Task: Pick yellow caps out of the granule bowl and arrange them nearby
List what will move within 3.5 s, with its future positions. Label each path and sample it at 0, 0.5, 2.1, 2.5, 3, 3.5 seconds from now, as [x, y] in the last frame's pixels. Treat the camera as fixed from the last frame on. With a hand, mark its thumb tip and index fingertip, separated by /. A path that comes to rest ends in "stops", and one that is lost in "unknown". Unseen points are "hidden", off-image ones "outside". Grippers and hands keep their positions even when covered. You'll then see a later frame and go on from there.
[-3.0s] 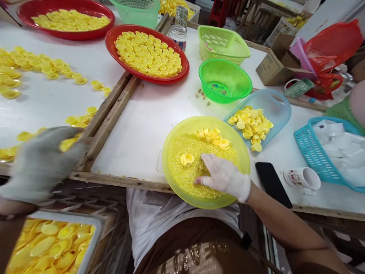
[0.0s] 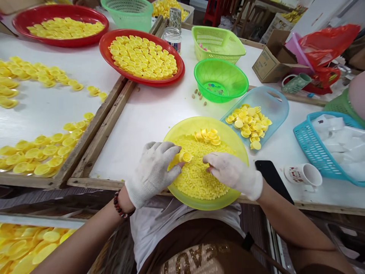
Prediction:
yellow cap: hidden hidden [211, 133] [188, 159] stops
left hand: [182, 162]/[181, 151] [186, 166]/[186, 159] [97, 125]/[94, 119] [188, 163]/[184, 154] [187, 164]/[185, 158] [188, 164]/[187, 157]
right hand: [206, 168]/[201, 166] [199, 161]/[190, 162] [213, 134]/[215, 132] [201, 162]/[199, 156] [202, 161]/[197, 161] [209, 168]/[205, 167]

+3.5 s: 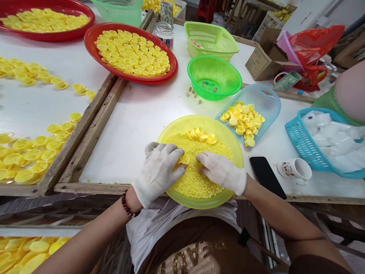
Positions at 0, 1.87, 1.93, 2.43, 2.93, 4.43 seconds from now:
yellow cap: hidden [202, 135] [202, 134] [182, 153] [184, 154] [184, 156]
left hand: [184, 164]/[182, 157] outside outside [11, 140]/outside [66, 120]/[66, 115] [184, 161]/[185, 151]
right hand: [205, 166]/[201, 166] [201, 134]/[201, 131] [201, 134]/[201, 132] [191, 154]/[184, 162] [194, 177]/[192, 171] [192, 155]/[192, 158]

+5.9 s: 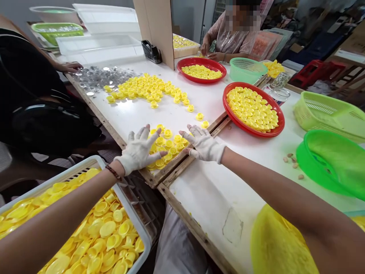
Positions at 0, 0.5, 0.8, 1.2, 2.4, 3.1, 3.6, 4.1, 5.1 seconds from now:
batch of yellow caps: [164, 146] [160, 143] [157, 137] [150, 127] [140, 107] hidden hidden hidden hidden
left hand: [165, 150]/[159, 128] [169, 152]/[162, 131] [164, 143]/[157, 124] [157, 131]/[149, 116] [137, 105]/[132, 94] [311, 230]/[313, 230] [323, 267]/[332, 250] [295, 267]/[299, 256] outside/[313, 262]
right hand: [183, 151]/[181, 133] [166, 144]/[163, 131] [160, 136]/[159, 125] [155, 126]/[153, 116] unknown

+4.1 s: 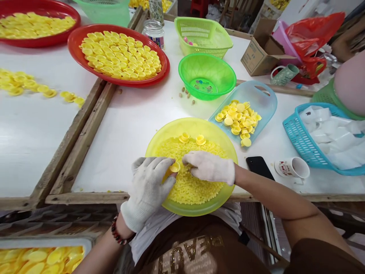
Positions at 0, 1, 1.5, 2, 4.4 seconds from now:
yellow cap: [175, 166] [171, 167] [93, 168] [0, 168] hidden
yellow cap: [184, 138] [184, 138] [173, 147] [173, 149] hidden
right hand: [190, 169]/[184, 168] [190, 176]/[190, 173] [182, 148]/[179, 151] [188, 170]/[186, 167] [192, 175]/[192, 165]

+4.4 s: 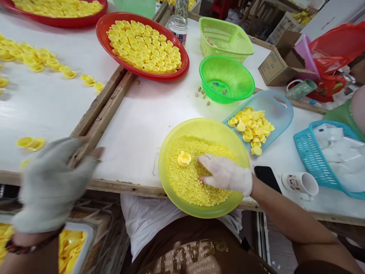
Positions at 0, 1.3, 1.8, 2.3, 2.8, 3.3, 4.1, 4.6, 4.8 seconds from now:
translucent blue scoop: [262, 119] [262, 119] [262, 119] [259, 118] [288, 121] [256, 88] [322, 75] [267, 122] [267, 122]
heap of yellow caps: [252, 127] [252, 127] [252, 127] [250, 125] [276, 129] [239, 112] [210, 145] stops
yellow cap: [184, 158] [157, 143] hidden hidden hidden hidden hidden hidden hidden
right hand: [203, 176]/[203, 166] [206, 164]/[202, 161] [246, 136]/[241, 135] [272, 129]/[272, 133] [307, 139]/[307, 144] [280, 118]/[275, 123] [315, 124]/[316, 121] [287, 137]/[296, 133] [272, 144]/[273, 137]

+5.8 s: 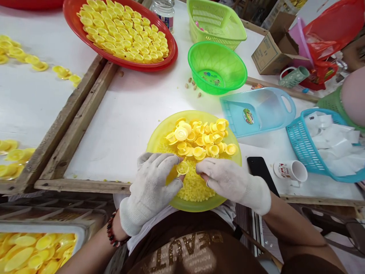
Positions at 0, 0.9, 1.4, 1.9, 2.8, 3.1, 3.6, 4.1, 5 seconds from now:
yellow cap: [182, 167] [184, 172] outside hidden hidden hidden hidden hidden hidden
yellow cap: hidden hidden hidden hidden [191, 163] [181, 169] [182, 168] [182, 169] hidden
left hand: [179, 173]/[180, 164] [182, 176]/[182, 166] outside/[0, 130] unknown
right hand: [204, 175]/[201, 178] [196, 172]/[194, 176] [206, 163]/[201, 159] [205, 155]/[204, 156] [202, 181]/[197, 180] [193, 173]/[184, 173] [202, 180]/[199, 185] [206, 166]/[195, 168] [199, 179]/[196, 170]

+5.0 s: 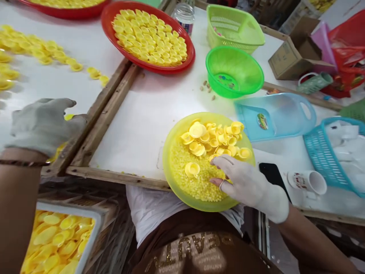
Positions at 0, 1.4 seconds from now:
left hand: [92, 116]/[88, 112] [194, 170]/[195, 162]
right hand: [212, 179]/[210, 170] [211, 169]/[203, 171]

